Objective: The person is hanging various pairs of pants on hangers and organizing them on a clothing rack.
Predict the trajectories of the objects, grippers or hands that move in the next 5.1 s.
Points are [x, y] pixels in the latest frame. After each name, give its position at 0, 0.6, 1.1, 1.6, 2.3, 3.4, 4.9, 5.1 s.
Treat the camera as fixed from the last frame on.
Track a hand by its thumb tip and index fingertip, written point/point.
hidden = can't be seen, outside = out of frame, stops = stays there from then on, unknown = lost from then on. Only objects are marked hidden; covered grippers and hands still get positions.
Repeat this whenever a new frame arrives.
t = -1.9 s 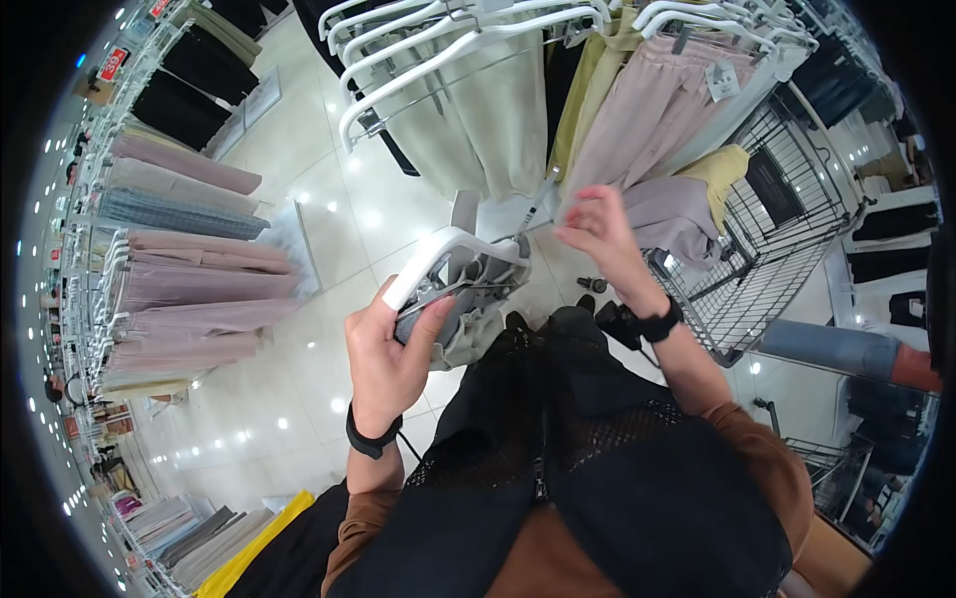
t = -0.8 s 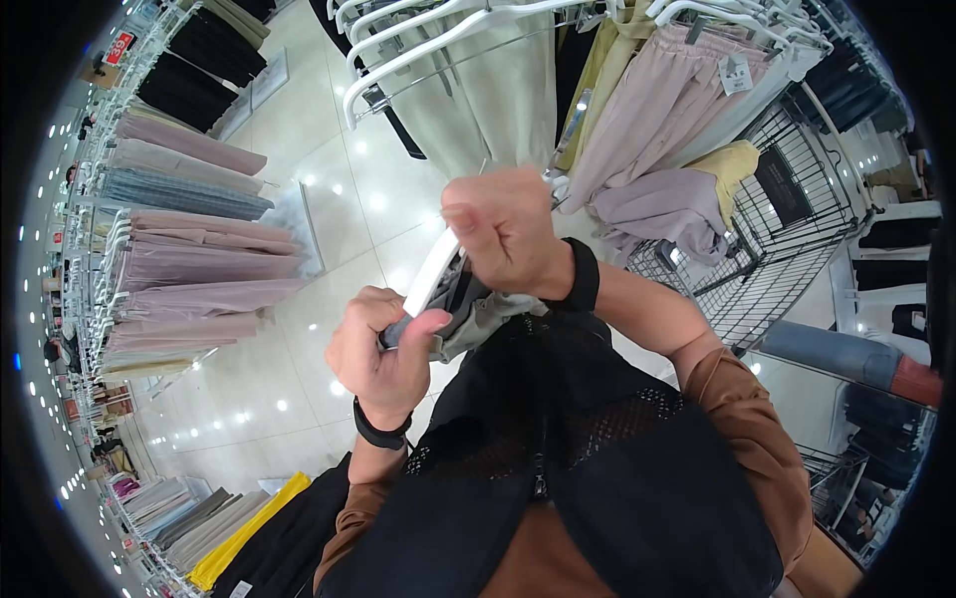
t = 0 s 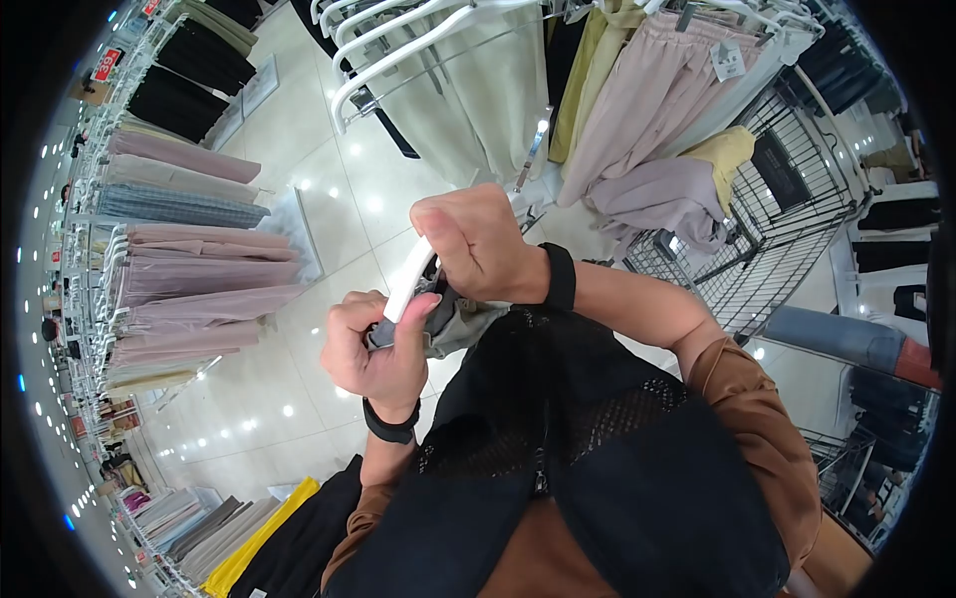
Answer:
pale green pants with gray waistband: [456, 318] [435, 316] [459, 281] [449, 292] [496, 289] [544, 281] [477, 258] [468, 219]
white clip hanger with gray card: [418, 257] [392, 238] [480, 191] [429, 201] [446, 247] [478, 268] [415, 244] [407, 205]
left hand: [441, 289]/[386, 309] [430, 278]/[402, 265] [391, 299]/[371, 285] [335, 334]/[322, 323] [382, 353]/[380, 325] [513, 279]/[499, 256] [359, 292]/[323, 280] [348, 272]/[337, 276]
right hand: [409, 221]/[433, 238] [405, 231]/[402, 209] [530, 209]/[524, 186] [525, 220]/[516, 209] [524, 231]/[518, 236] [574, 186]/[588, 221] [620, 146]/[591, 144] [598, 109]/[563, 118]

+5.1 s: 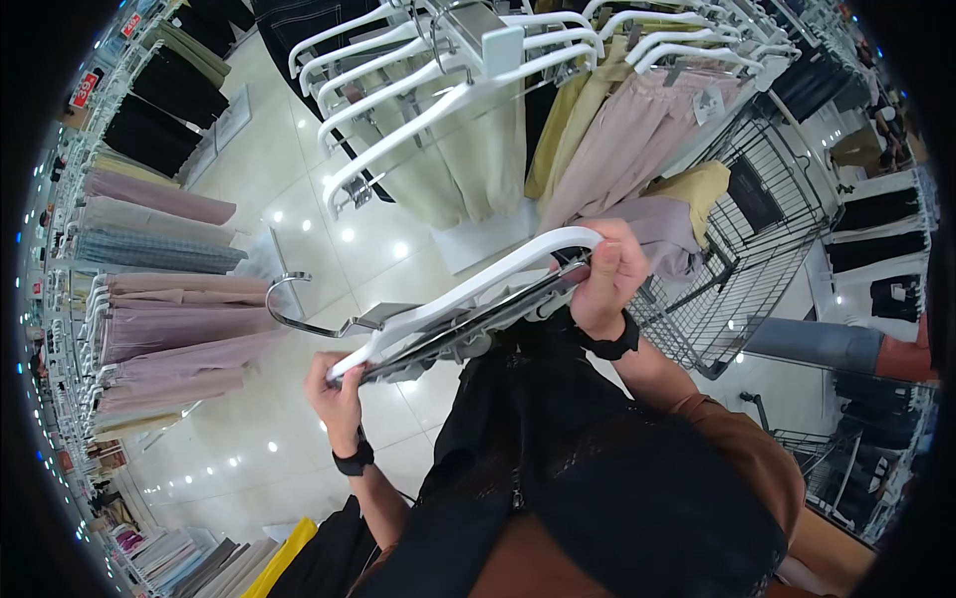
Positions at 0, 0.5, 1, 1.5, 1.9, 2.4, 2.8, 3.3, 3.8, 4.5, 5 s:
pale green pants with gray waistband: [478, 329] [383, 361] [290, 360] [274, 298] [289, 225] [306, 178] [336, 145] [374, 133] [395, 150] [481, 153] [481, 153]
white clip hanger with gray card: [418, 317] [301, 358] [201, 302] [198, 226] [230, 144] [297, 57] [350, 20] [387, 22] [410, 31] [423, 21] [423, 21]
white clip hanger: hidden [419, 23] [398, 27] [390, 14] [400, 80] [455, 60] [502, 48] [559, 39] [559, 40] [564, 47] [566, 57]
left hand: [357, 364]/[346, 367] [239, 428]/[224, 444] [156, 370]/[148, 389] [141, 278]/[127, 293] [163, 185]/[142, 204] [225, 76]/[191, 88] [275, 32]/[242, 46] [318, 37]/[282, 50] [324, 53]/[300, 63] [371, 9]/[364, 13] [398, 21]/[387, 29]
right hand: [610, 239]/[571, 234] [564, 139]/[556, 140] [487, 16]/[490, 20] outside [478, 34]/[470, 27] [541, 73]/[520, 69] [544, 70]/[544, 77] [550, 31]/[560, 64] [572, 16]/[580, 60] [573, 39]/[597, 81] [595, 64]/[590, 86]

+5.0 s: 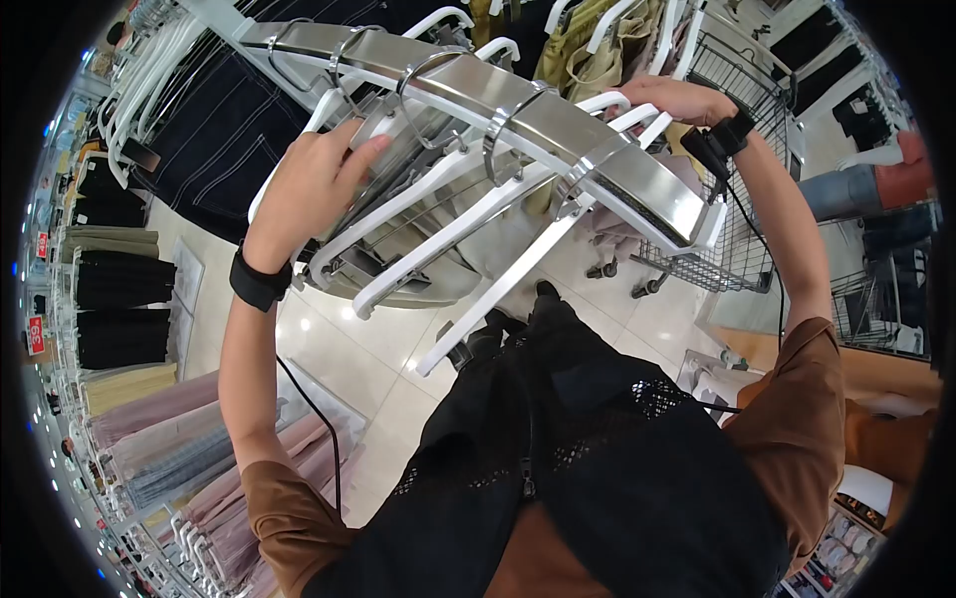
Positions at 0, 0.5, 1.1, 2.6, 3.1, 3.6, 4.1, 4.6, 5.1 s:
white clip hanger: [597, 105] [655, 184] [672, 247] [744, 191] [792, 256] [766, 202] [814, 171] [785, 202] [706, 310]
yellow pants with black waistband: [675, 139] [675, 139] [675, 139] [675, 139] [686, 135] [712, 203] [714, 233] [681, 295] [563, 439]
left hand: [383, 138]/[363, 150] [382, 137]/[355, 145] [216, 197]/[221, 187] [745, 196]/[733, 194] [715, 159]/[714, 156] [752, 252]/[760, 241] [670, 186]/[642, 174] [677, 371]/[658, 355] [521, 565]/[490, 570]
right hand: [612, 93]/[608, 115] [640, 144]/[639, 183] [695, 256]/[692, 253] [761, 215]/[760, 235] [785, 260]/[785, 270] [755, 193]/[744, 194] [811, 220]/[799, 194] [776, 229]/[766, 207] [708, 321]/[695, 318]

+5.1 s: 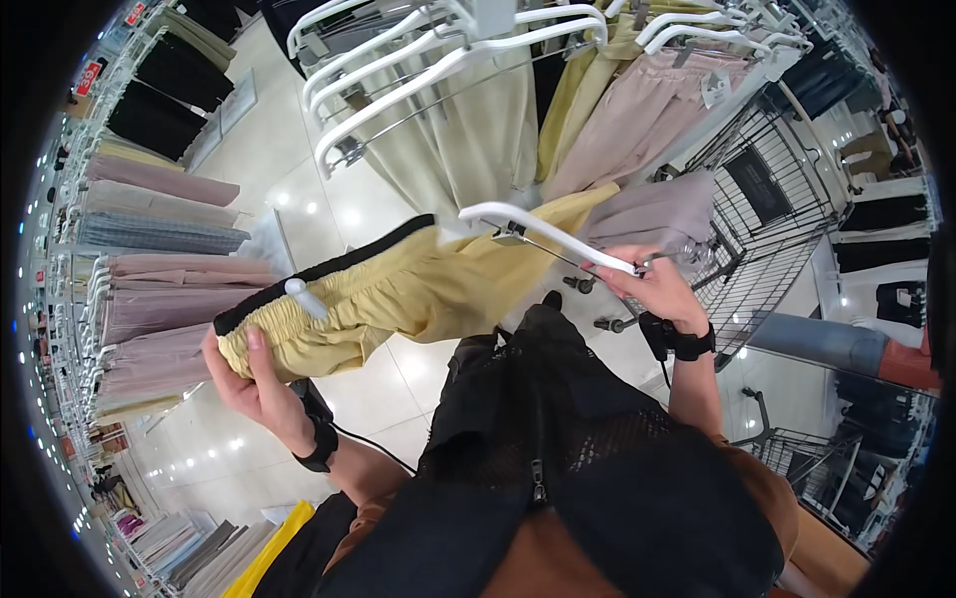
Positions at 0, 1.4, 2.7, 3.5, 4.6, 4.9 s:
white clip hanger: [605, 260] [402, 308] [436, 290] [395, 281] [375, 262] [379, 266]
yellow pants with black waistband: [388, 292] [362, 340] [394, 344] [403, 344] [371, 351] [399, 339]
left hand: [247, 327]/[226, 310] [432, 348]/[401, 329] [412, 351]/[397, 330] [379, 352]/[343, 332] [246, 375]/[259, 363] [256, 363]/[271, 351]
right hand: [601, 271]/[590, 265] [443, 320]/[442, 274] [464, 226]/[448, 276] [463, 326]/[458, 309] [471, 292]/[462, 271] [560, 281]/[519, 262]

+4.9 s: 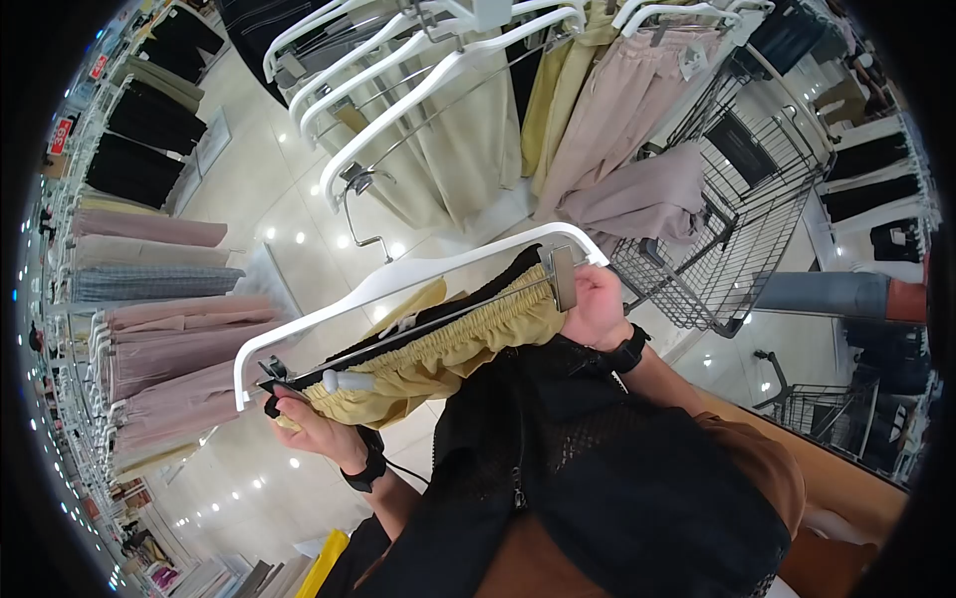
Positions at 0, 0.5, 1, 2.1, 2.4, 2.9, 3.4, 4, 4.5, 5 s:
white clip hanger: [396, 277] [425, 284] [490, 271] [594, 227] [611, 237] [627, 217] [600, 269] [545, 264] [350, 329] [209, 160]
yellow pants with black waistband: [433, 347] [458, 334] [601, 224] [656, 236] [653, 211] [652, 242] [652, 255] [615, 244] [444, 284] [291, 227]
left hand: [278, 397]/[291, 382] [344, 360]/[347, 345] [390, 340]/[358, 342] [665, 212]/[636, 195] [677, 223]/[655, 209] [681, 214]/[664, 183] [551, 351]/[551, 358] [551, 301]/[551, 300] [351, 426]/[342, 448] [181, 278]/[157, 300]
right hand: [577, 267]/[535, 254] [628, 353]/[537, 271] [591, 298]/[580, 271] [677, 210]/[685, 190] [697, 189]/[692, 190] [669, 213]/[664, 187] [662, 197]/[662, 198] [680, 129]/[669, 146] [517, 181]/[518, 184] outside

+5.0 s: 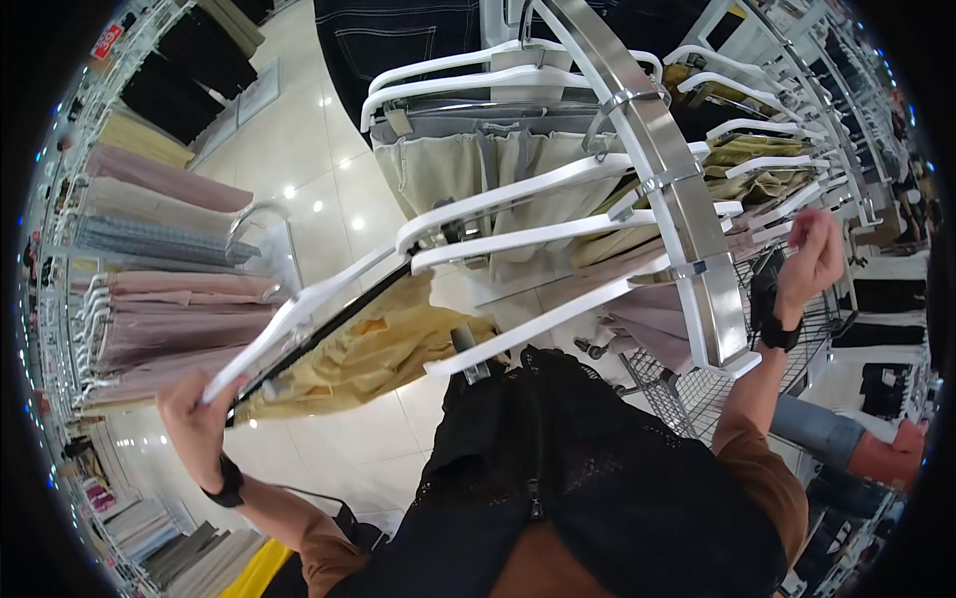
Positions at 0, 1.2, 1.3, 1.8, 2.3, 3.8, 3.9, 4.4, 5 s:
white clip hanger: [299, 309] [544, 107] [542, 96] [516, 97] [530, 102] [656, 138] stops
yellow pants with black waistband: [373, 351] [452, 188] [456, 177] [463, 205] [487, 211] [514, 230] stops
white clip hanger: [590, 167] [590, 167] [590, 167] [594, 168] [593, 176] [658, 425] [682, 422] [704, 462] [758, 397]
lilac pants: [650, 321] [650, 321] [650, 321] [650, 321] [650, 321] [650, 321] [650, 321] [745, 350] [756, 404]
left hand: [236, 383]/[207, 405] [417, 84]/[356, 76] [429, 90]/[364, 82] [411, 109]/[360, 111] [426, 132]/[386, 125] [655, 422]/[656, 414] [694, 427]/[707, 419] [730, 349]/[740, 344] [716, 490]/[730, 487]
right hand: [828, 225]/[805, 219] [663, 197]/[648, 168] [669, 187]/[658, 164] [686, 183]/[704, 170] [690, 195]/[713, 181] [658, 429]/[660, 417] [681, 439]/[675, 438] [702, 463]/[695, 464] [741, 392]/[736, 388]

